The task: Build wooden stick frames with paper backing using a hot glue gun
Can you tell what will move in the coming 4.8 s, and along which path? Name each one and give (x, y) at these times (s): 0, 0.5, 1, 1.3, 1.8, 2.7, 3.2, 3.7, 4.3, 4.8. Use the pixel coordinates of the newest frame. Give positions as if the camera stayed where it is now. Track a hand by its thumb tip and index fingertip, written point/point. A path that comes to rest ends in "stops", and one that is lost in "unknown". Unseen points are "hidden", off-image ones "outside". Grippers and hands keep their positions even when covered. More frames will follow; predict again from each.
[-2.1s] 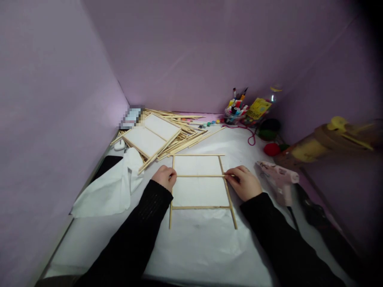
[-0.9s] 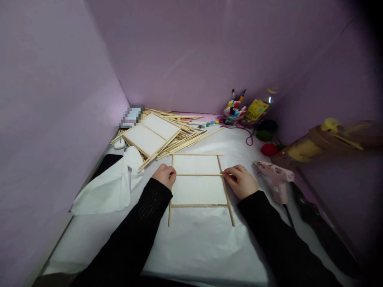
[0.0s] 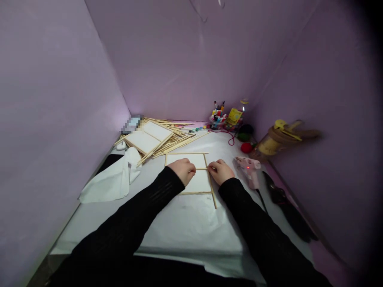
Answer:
thin wooden stick: (188, 169) (189, 169) (189, 168) (189, 167) (191, 169) (192, 170) (191, 169) (191, 170) (192, 163) (194, 164)
black pruning shears: (280, 199) (280, 199) (280, 199) (279, 196) (310, 195) (219, 189) (215, 187) (214, 184) (217, 173) (225, 179)
left hand: (193, 171)/(194, 173) (196, 168)/(196, 170) (195, 166)/(196, 171) (196, 166)/(197, 170) (195, 167)/(197, 169) (195, 167)/(198, 168) (195, 168)/(198, 168) (195, 170)/(197, 168) (200, 159)/(200, 161) (202, 164)/(204, 165)
right hand: (210, 168)/(208, 168) (210, 168)/(208, 167) (286, 181)/(289, 184) (282, 205)/(289, 206) (305, 203)/(309, 210) (217, 199)/(220, 199) (211, 194)/(217, 196) (208, 189)/(216, 193) (214, 193)/(218, 189) (217, 196)/(221, 186)

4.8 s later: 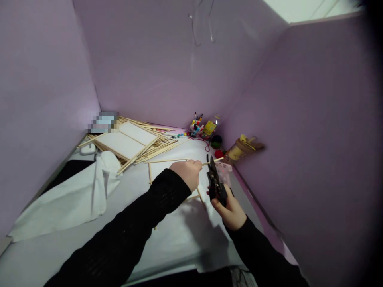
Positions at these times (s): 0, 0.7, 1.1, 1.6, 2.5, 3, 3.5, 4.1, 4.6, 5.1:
thin wooden stick: (186, 170) (181, 167) (167, 157) (159, 150) (221, 204) (206, 184) stops
black pruning shears: (215, 182) (211, 177) (201, 163) (266, 174) (240, 190) stops
pink hot glue gun: (224, 171) (224, 171) (224, 171) (224, 171) (224, 171) (224, 171) (223, 170) (181, 183) (170, 185) (170, 185)
left hand: (198, 169)/(198, 170) (195, 166)/(194, 167) (178, 155)/(178, 157) (173, 149)/(171, 152) (228, 212)/(225, 193) (154, 177)/(151, 179) (153, 179)/(148, 185) (149, 177)/(149, 177) (151, 177)/(156, 175) (152, 177)/(154, 174)
right hand: (211, 198)/(212, 188) (203, 193)/(204, 191) (197, 176)/(202, 176) (250, 183)/(256, 182) (246, 208)/(243, 207) (219, 203)/(223, 190) (220, 175)/(222, 172) (178, 191)/(179, 191) (165, 192)/(172, 198) (165, 191)/(173, 197)

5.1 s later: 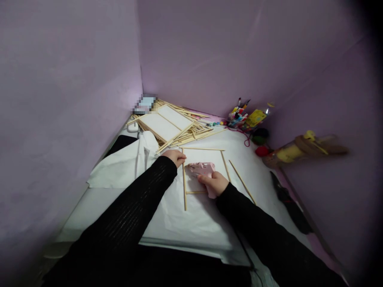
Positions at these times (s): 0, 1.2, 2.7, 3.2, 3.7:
pink hot glue gun: (203, 171) (204, 170) (221, 173) (231, 174) (238, 175)
right hand: (198, 176)/(204, 183) (199, 176)/(204, 182) (216, 177)/(217, 181) (224, 178)/(227, 182) (230, 178)/(234, 183)

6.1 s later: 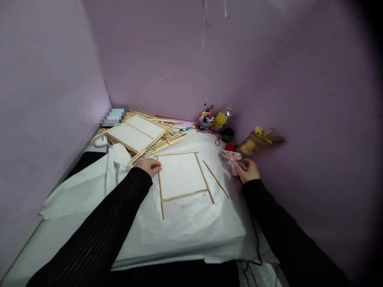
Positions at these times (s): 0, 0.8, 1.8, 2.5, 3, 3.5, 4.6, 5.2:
thin wooden stick: (215, 179) (220, 174) (181, 160) (183, 168) (184, 167) (186, 166) (183, 169) (183, 172)
left hand: (160, 167)/(160, 165) (160, 163)/(162, 162) (161, 157)/(158, 157) (164, 165)/(164, 165) (166, 166)/(165, 165) (168, 167)/(167, 167) (158, 167)/(160, 166) (159, 168)/(162, 165)
right hand: (235, 168)/(239, 163) (227, 188)/(227, 193) (199, 159)/(199, 161) (204, 160)/(203, 160) (205, 157)/(204, 160) (204, 157)/(203, 160) (201, 170)/(201, 173) (180, 185)/(183, 185)

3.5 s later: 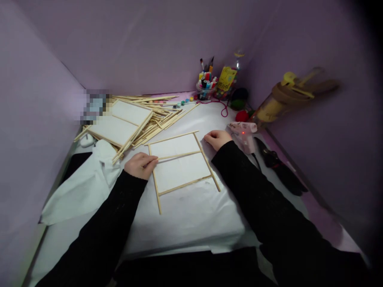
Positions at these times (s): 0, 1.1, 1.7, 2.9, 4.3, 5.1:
left hand: (157, 159)/(157, 158) (147, 160)/(150, 158) (150, 160)/(154, 156) (153, 162)/(157, 165) stops
right hand: (204, 137)/(204, 140) (195, 158)/(196, 161) (174, 177)/(179, 176) (174, 178)/(176, 172) (182, 168)/(189, 164) (207, 159)/(202, 160)

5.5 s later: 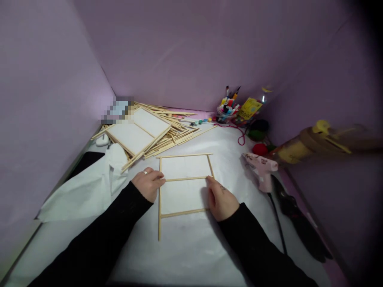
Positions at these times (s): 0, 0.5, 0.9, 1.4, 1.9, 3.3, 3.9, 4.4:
pink hot glue gun: (262, 167) (262, 167) (262, 167) (262, 167) (262, 167) (262, 167) (258, 164) (255, 160)
left hand: (159, 178)/(165, 181) (159, 180)/(165, 182) (159, 181)/(165, 183) (160, 181)/(165, 183) (162, 180)/(169, 179) (165, 185)/(171, 185) (159, 185)/(164, 189) (161, 186)/(164, 191)
right hand: (212, 192)/(206, 180) (211, 191)/(206, 175) (211, 191)/(207, 175) (211, 192)/(207, 177) (215, 196)/(208, 183) (228, 190)/(225, 182) unknown

